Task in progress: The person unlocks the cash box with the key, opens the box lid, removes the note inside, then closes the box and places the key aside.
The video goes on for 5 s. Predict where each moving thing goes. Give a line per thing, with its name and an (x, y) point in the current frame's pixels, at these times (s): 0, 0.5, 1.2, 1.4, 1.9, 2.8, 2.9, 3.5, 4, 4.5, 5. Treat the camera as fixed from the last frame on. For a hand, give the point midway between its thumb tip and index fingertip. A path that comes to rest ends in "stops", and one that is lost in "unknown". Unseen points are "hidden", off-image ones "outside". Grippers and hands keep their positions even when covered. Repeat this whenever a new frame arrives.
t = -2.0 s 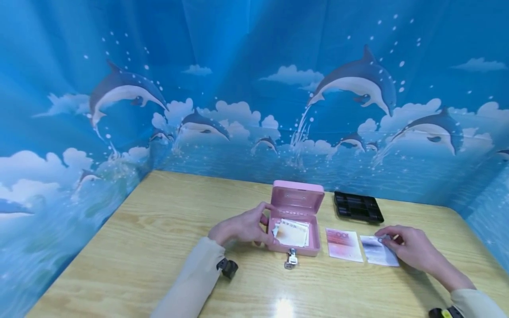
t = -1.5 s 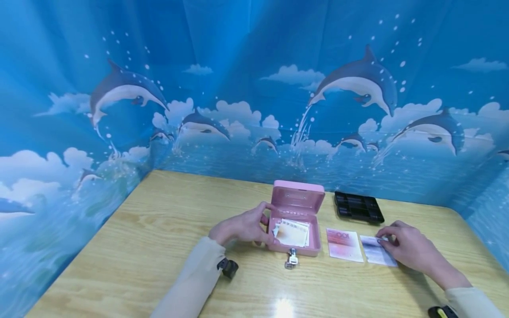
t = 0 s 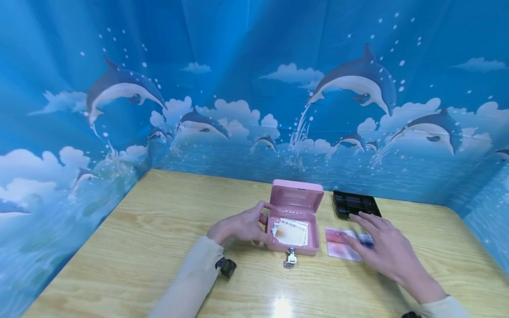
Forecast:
orange and cream banknote: (291, 232) (291, 232) (291, 232) (291, 232) (290, 232) (292, 229) (292, 229) (286, 228) (286, 227) (298, 229) (307, 227)
right hand: (347, 227) (330, 230) (304, 229) (300, 231) (298, 231) (300, 229) (300, 230) (297, 230) (297, 226) (306, 218) (315, 215)

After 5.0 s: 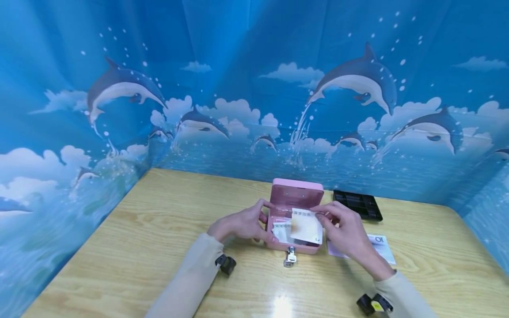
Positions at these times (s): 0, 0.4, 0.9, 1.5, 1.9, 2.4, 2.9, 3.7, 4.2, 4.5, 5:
orange and cream banknote: (307, 226) (319, 225) (335, 229) (355, 232) (368, 236) (378, 239) (388, 241) (401, 247) (411, 251) stops
right hand: (315, 214) (328, 214) (344, 216) (364, 218) (376, 221) (386, 225) (397, 228) (409, 232) (418, 237) (419, 239) (414, 240)

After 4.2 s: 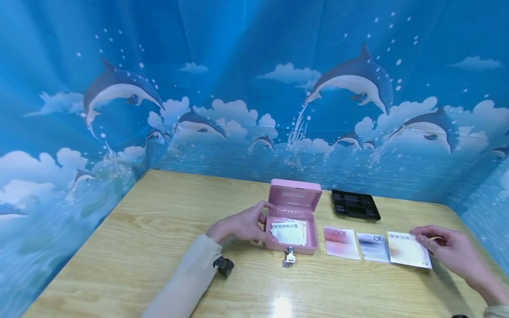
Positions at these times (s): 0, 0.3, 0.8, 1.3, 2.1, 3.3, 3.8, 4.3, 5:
right hand: (416, 236) (417, 237) (411, 239) (410, 242) (405, 227) (356, 229) (334, 232) (316, 231) (297, 228)

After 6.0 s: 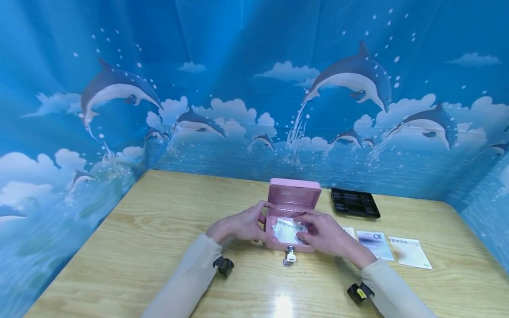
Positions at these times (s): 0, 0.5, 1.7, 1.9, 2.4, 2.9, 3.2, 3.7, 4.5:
pale green banknote: (288, 231) (290, 230) (302, 225) (308, 223) (323, 225) (338, 229) (349, 230) (363, 234) (386, 238)
right hand: (294, 229) (296, 230) (310, 217) (316, 216) (331, 217) (346, 219) (357, 220) (371, 223) (395, 225)

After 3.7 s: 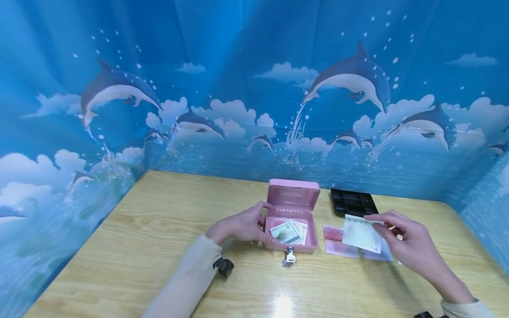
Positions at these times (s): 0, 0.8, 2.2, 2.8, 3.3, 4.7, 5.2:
pale green banknote: (362, 234) (386, 238) (421, 249) (446, 257) (458, 265) (450, 262) (449, 262)
right hand: (370, 223) (394, 225) (428, 231) (452, 238) (459, 244) (447, 247) unknown

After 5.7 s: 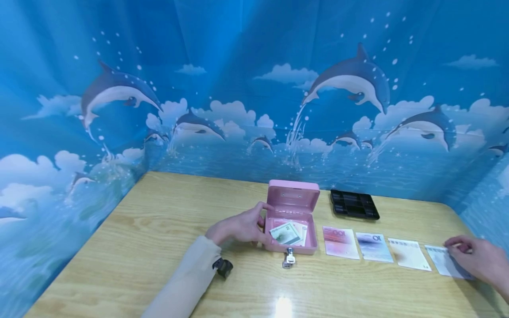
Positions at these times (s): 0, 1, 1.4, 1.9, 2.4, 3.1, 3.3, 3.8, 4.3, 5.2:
right hand: (450, 248) (420, 230) (402, 230) (381, 226) (362, 224) (331, 225) (324, 226) (300, 228) (290, 231) (288, 235)

